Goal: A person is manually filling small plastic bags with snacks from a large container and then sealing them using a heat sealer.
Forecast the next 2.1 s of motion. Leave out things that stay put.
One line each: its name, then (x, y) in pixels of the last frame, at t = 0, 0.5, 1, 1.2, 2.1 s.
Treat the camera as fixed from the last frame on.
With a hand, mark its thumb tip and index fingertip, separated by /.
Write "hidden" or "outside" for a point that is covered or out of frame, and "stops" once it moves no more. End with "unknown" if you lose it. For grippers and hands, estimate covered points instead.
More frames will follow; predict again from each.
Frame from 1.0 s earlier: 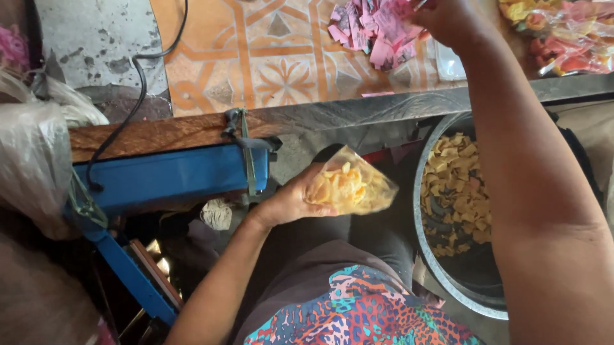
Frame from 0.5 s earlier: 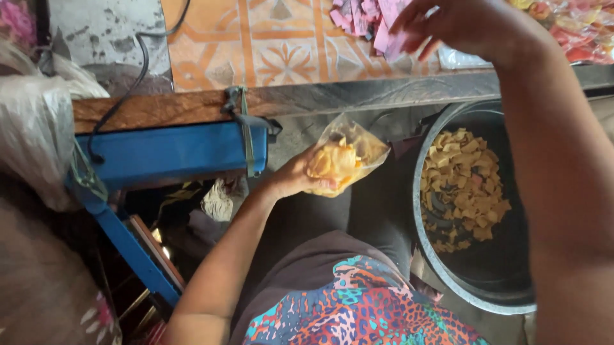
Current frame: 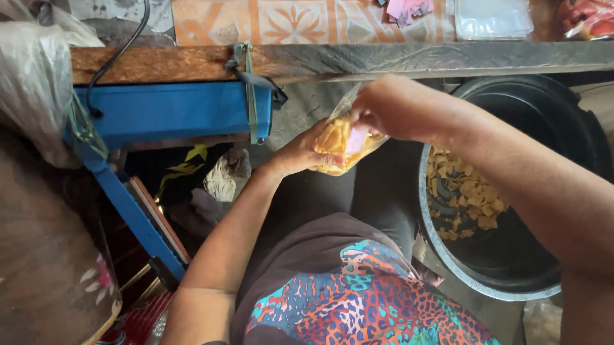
clear plastic bag of yellow snacks: (341, 142) (342, 141) (402, 109) (444, 99) (523, 181)
small pink paper label: (356, 140) (337, 164) (391, 144) (429, 144) hidden
left hand: (343, 161)/(342, 117) (341, 166)/(342, 117) (402, 163)/(406, 128) (431, 162)/(440, 125) (491, 198)/(510, 172)
right hand: (359, 122)/(353, 124) (352, 139)/(353, 140) (521, 88)/(534, 101) (448, 197)/(447, 206) (521, 229)/(523, 217)

